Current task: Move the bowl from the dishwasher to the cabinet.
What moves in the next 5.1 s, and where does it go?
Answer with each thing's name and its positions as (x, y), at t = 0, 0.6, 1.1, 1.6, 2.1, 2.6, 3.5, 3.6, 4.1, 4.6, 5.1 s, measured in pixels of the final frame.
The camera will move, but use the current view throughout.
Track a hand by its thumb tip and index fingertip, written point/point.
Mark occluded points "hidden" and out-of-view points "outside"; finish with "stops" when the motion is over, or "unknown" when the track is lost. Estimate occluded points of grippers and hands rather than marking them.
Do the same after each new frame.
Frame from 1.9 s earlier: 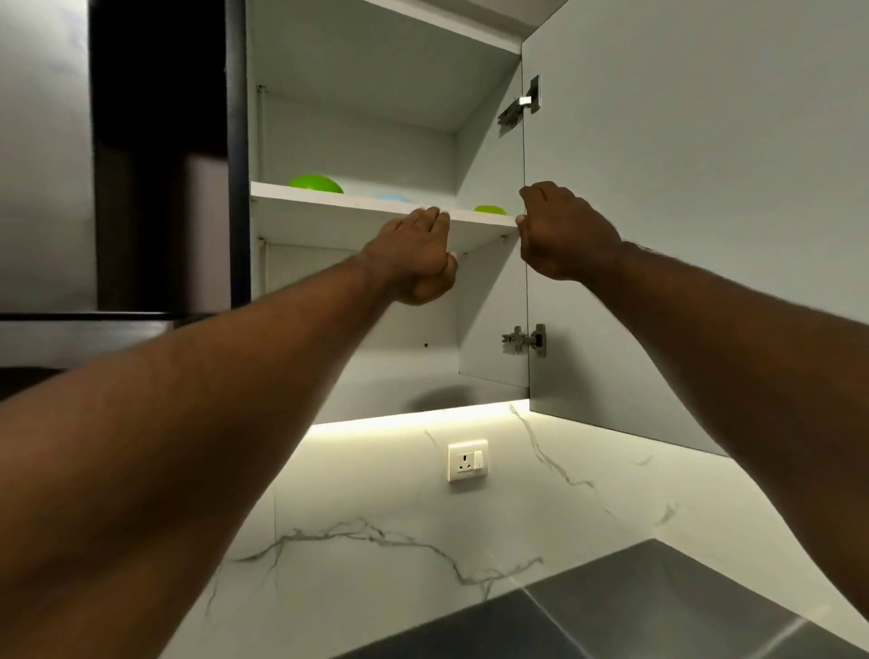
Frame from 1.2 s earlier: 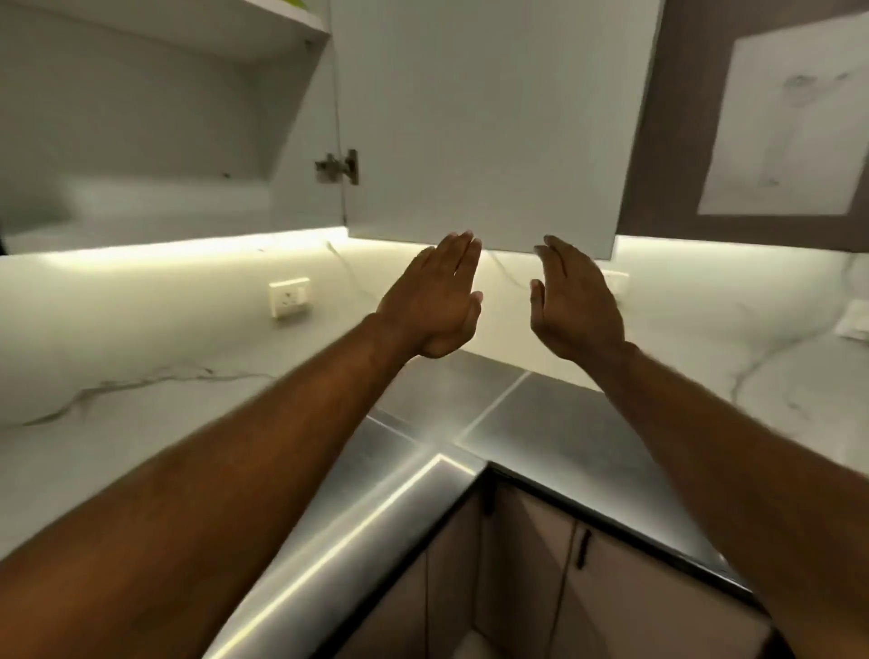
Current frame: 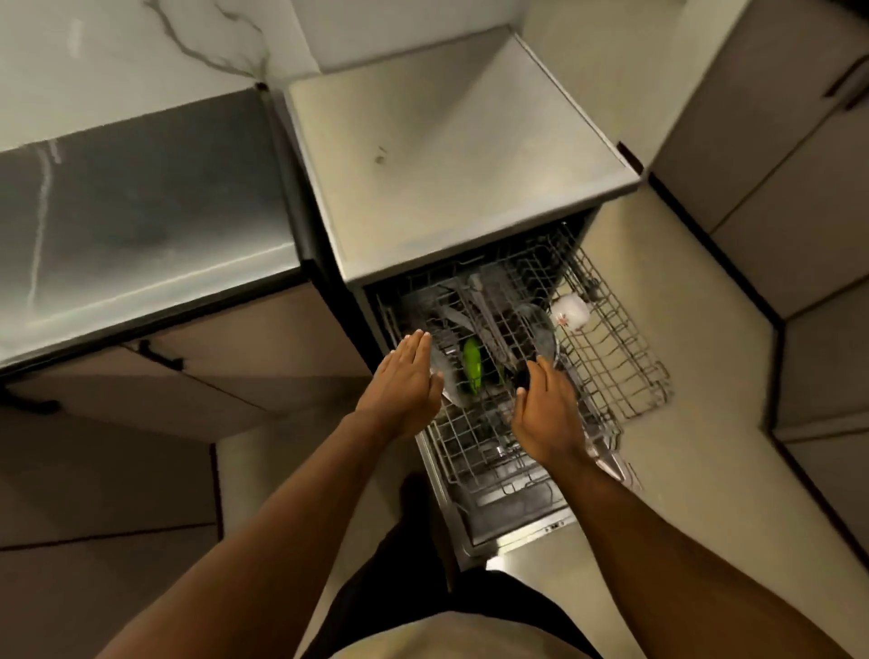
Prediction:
white floral bowl: (570, 311) (570, 311) (570, 311) (574, 310) (574, 313) (563, 310) (507, 322) (485, 335) (333, 406) (4, 584) outside
dark blue mug: (521, 376) (521, 376) (521, 376) (533, 381) (536, 380) (544, 378) (564, 385) (554, 389) (437, 411) (164, 503) outside
left hand: (440, 368)/(426, 327) (517, 329)/(515, 301) (541, 332)/(543, 303) (570, 328)/(567, 294) (574, 328)/(562, 298) (561, 329)/(551, 288) (507, 350)/(484, 299) (486, 362)/(456, 309) (357, 440)/(289, 404) (46, 598)/outside outside
right hand: (521, 387)/(533, 362) (556, 378)/(579, 367) (534, 375)/(564, 377) (519, 378)/(553, 377) (521, 377)/(554, 375) (531, 369)/(561, 373) (553, 377)/(577, 369) (543, 384)/(566, 372) (415, 419)/(437, 387) (109, 544)/(142, 485) outside

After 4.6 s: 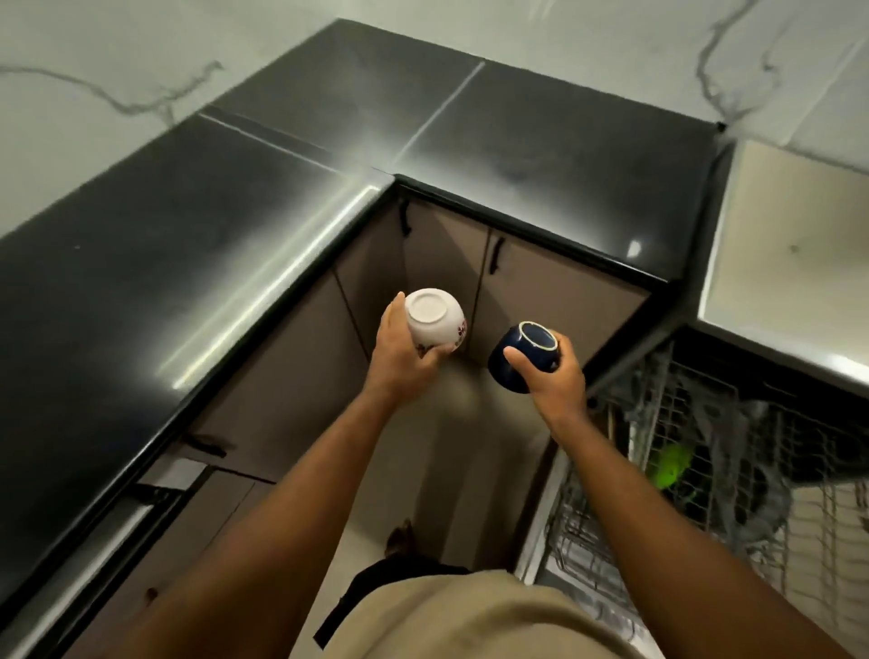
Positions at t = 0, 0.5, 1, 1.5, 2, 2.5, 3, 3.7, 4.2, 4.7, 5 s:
white floral bowl: (434, 319) (237, 260) (58, 172) outside outside outside outside outside outside outside outside
dark blue mug: (524, 356) (347, 264) (204, 153) outside outside outside outside outside outside outside outside
left hand: (446, 346)/(396, 296) (262, 283)/(200, 254) (98, 186)/outside outside outside unknown
right hand: (504, 351)/(531, 335) (322, 263)/(353, 240) (176, 148)/(195, 120) outside outside outside outside outside outside outside outside

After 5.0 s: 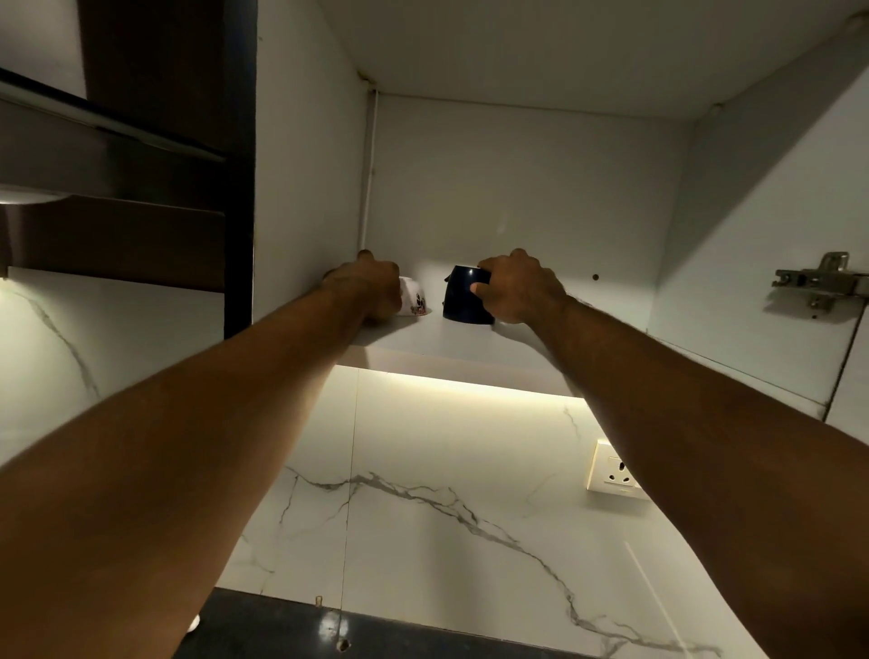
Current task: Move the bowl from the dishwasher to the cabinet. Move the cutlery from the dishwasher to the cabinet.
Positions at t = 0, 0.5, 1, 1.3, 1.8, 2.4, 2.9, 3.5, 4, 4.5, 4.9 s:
left hand: (392, 298)/(384, 284) (402, 283)/(378, 262) (399, 296)/(375, 254) (427, 341)/(394, 287) (539, 530)/(507, 420) unknown
right hand: (478, 284)/(481, 274) (494, 281)/(501, 238) (561, 296)/(605, 249) (616, 324)/(662, 279) (714, 522)/(783, 427) unknown

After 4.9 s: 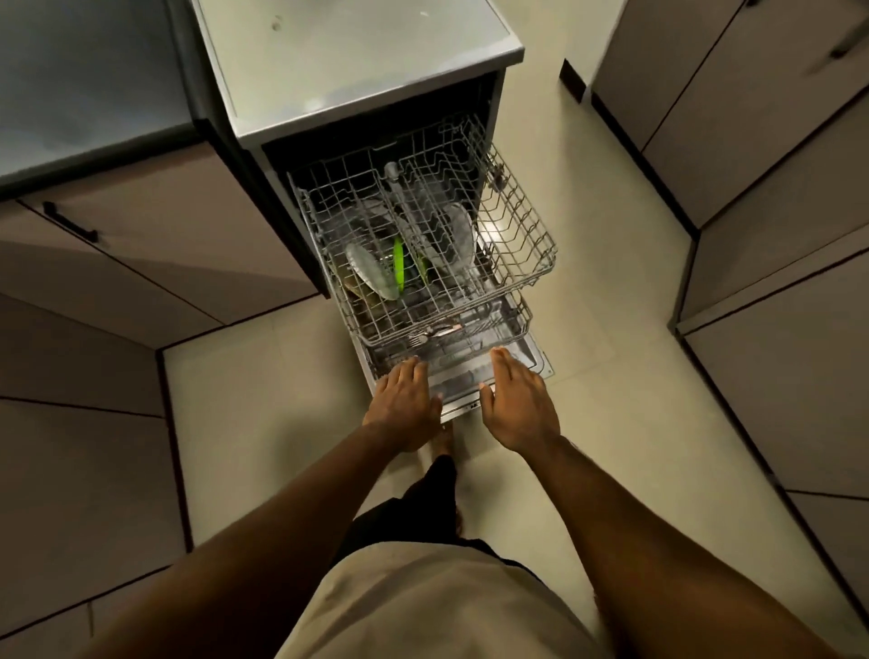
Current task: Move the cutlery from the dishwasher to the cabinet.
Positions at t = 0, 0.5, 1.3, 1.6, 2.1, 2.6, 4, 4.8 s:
upper wire dishwasher rack: (421, 234) (421, 234) (421, 234) (421, 234) (435, 252) (435, 254) (393, 169) (387, 150)
left hand: (442, 390)/(424, 357) (452, 319)/(434, 295) (466, 327)/(440, 305) (462, 340)/(438, 314) (458, 339)/(433, 315) (455, 330)/(428, 305) (406, 246)/(388, 206) (384, 190)/(368, 153)
right hand: (483, 382)/(496, 348) (504, 316)/(513, 286) (490, 329)/(490, 289) (491, 333)/(487, 293) (493, 332)/(485, 295) (489, 318)/(480, 285) (447, 234)/(435, 191) (423, 191)/(413, 146)

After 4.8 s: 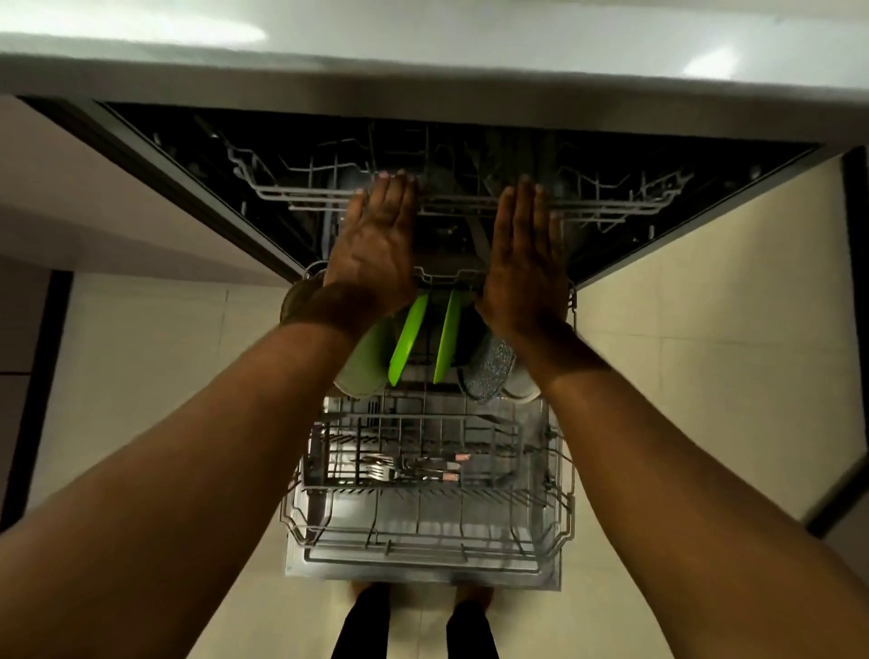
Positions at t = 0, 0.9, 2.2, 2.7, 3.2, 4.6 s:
left hand: (407, 264)/(405, 170) (414, 389)/(380, 286) outside/(286, 575) (375, 526)/(371, 480) (395, 481)/(398, 456) (412, 474)/(411, 452)
right hand: (491, 284)/(515, 193) (497, 383)/(545, 280) outside/(449, 561) (445, 522)/(454, 473) (436, 484)/(436, 451) (443, 470)/(446, 454)

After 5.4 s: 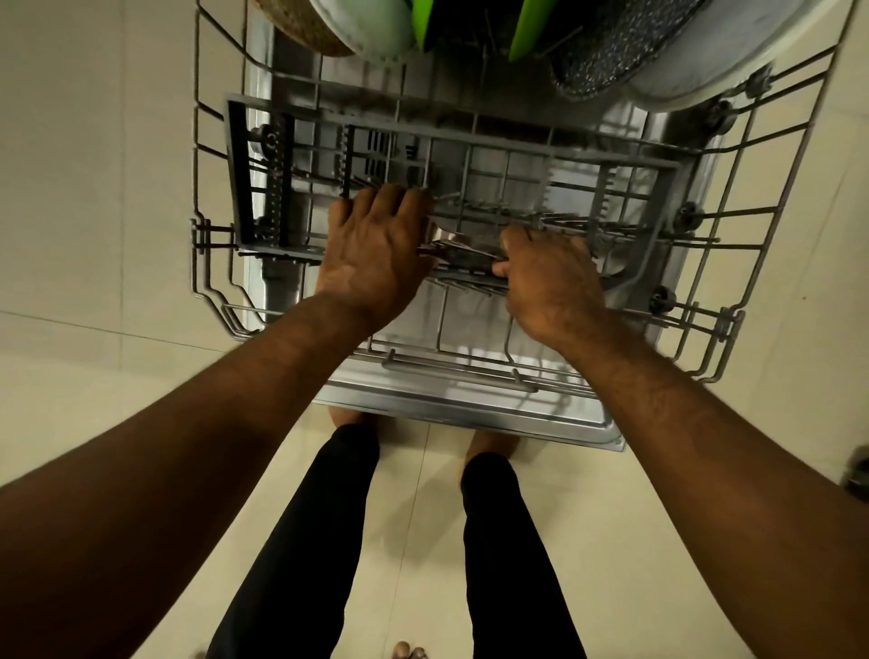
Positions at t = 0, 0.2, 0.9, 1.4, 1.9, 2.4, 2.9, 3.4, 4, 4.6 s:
bunch of steel forks and knives: (459, 246) (457, 248) (474, 206) (381, 252) (385, 245) (386, 247) (362, 212) hidden hidden hidden
small steel spoon: hidden hidden hidden hidden hidden (479, 248) (499, 243) (673, 94) hidden hidden
left hand: (433, 252)/(424, 190) (424, 261)/(403, 183) (451, 272)/(394, 239) (396, 251)/(439, 245) (411, 230)/(412, 230) (407, 240)/(412, 238) (398, 216)/(405, 217) (351, 30)/(399, 75) unknown
right hand: (500, 264)/(505, 244) (508, 266)/(508, 237) (544, 266)/(547, 268) (450, 312)/(457, 321) (491, 241)/(484, 251) (488, 236)/(485, 242) (505, 242)/(498, 236) unknown

